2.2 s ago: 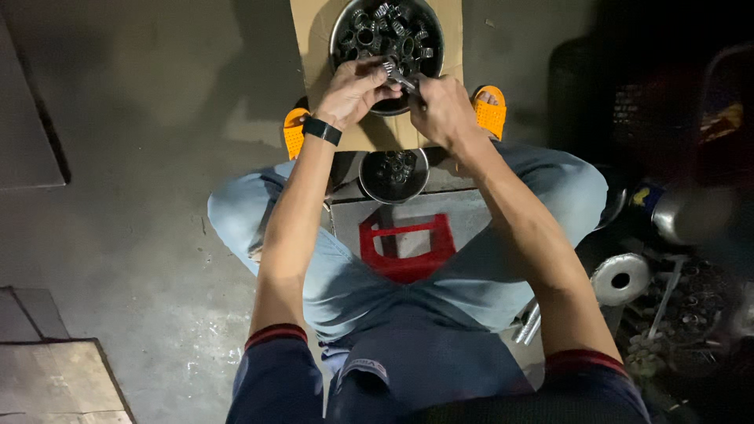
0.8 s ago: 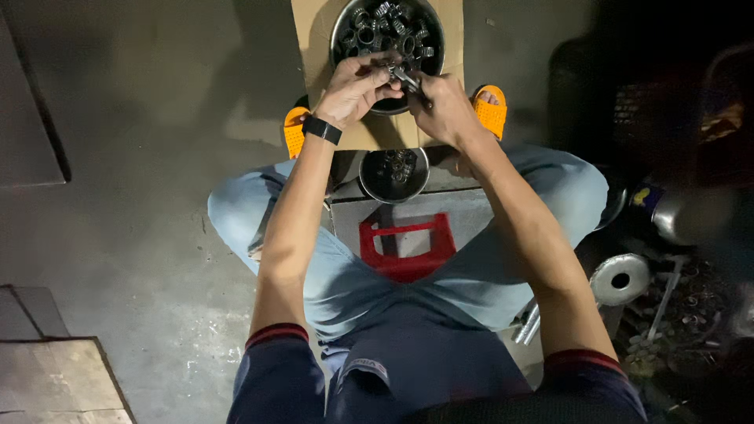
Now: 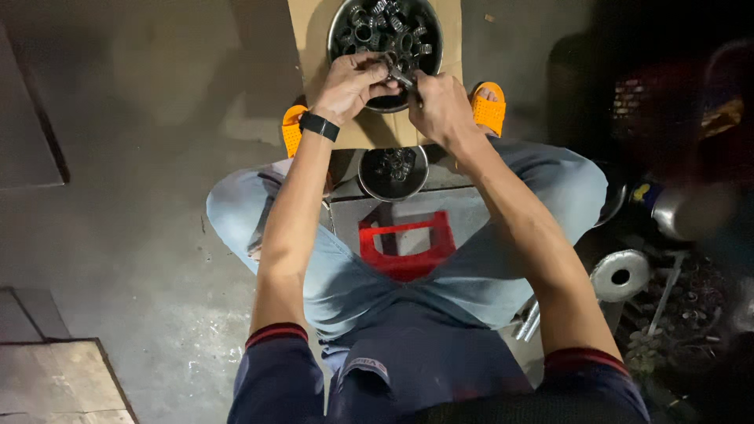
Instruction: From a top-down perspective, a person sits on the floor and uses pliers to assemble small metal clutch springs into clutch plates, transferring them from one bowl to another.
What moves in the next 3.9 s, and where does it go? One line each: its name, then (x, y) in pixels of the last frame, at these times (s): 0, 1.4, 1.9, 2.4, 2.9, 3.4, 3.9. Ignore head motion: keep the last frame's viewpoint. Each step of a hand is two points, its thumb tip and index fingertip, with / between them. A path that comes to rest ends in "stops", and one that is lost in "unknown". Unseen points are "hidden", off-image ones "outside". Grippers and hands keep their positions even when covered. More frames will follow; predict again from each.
metal pliers: (408, 82) hidden hidden (570, 42) (494, 51) (409, 83) (418, 82)
left hand: (392, 72)/(396, 64) (406, 180)/(402, 177) (415, 193)/(431, 177) outside (389, 69)/(384, 59) (390, 76)/(384, 46) (390, 76)/(397, 57)

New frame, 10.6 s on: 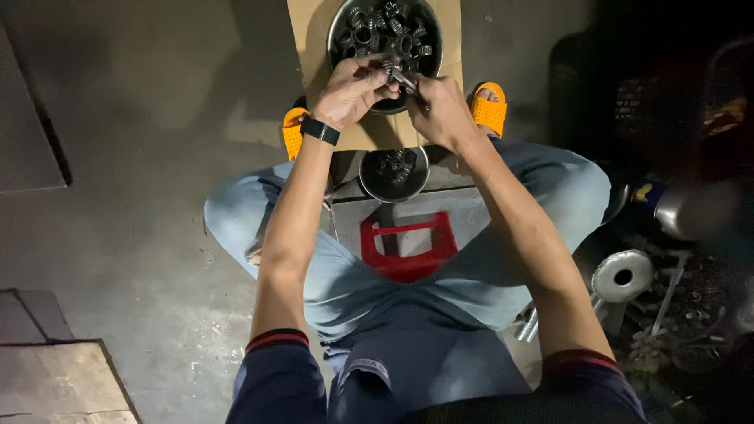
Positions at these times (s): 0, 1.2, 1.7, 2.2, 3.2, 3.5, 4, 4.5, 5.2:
right hand: (415, 104)/(416, 111) (417, 103)/(418, 110) (415, 104)/(416, 109) (417, 105)/(412, 109) (415, 105)/(418, 108) (417, 104)/(416, 98) (419, 106)/(418, 98) (413, 103)/(417, 95) (415, 105)/(413, 104)

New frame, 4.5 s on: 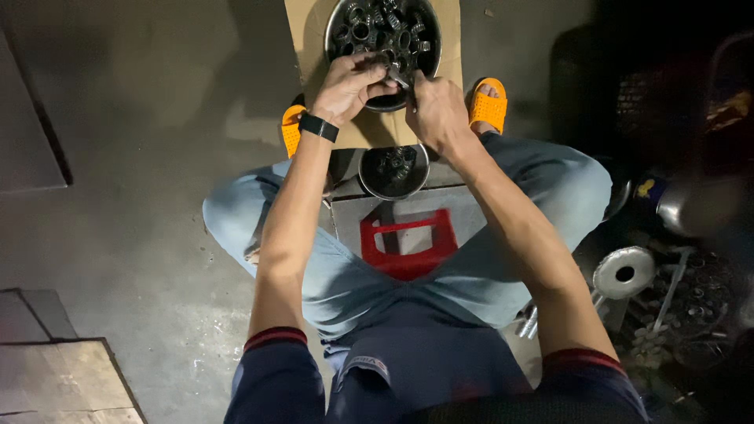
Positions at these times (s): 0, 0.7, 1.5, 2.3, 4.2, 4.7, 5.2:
metal pliers: (405, 84) (410, 84) (440, 75) (407, 69) hidden hidden hidden
left hand: (388, 73)/(390, 66) (388, 77)/(396, 61) (388, 46)/(383, 36) (383, 55)/(378, 31) (422, 159)/(415, 138) (406, 192)/(405, 183) (399, 81)/(395, 77)
right hand: (412, 100)/(416, 93) (414, 103)/(413, 102) (449, 97)/(447, 89) (407, 75)/(407, 77) unknown

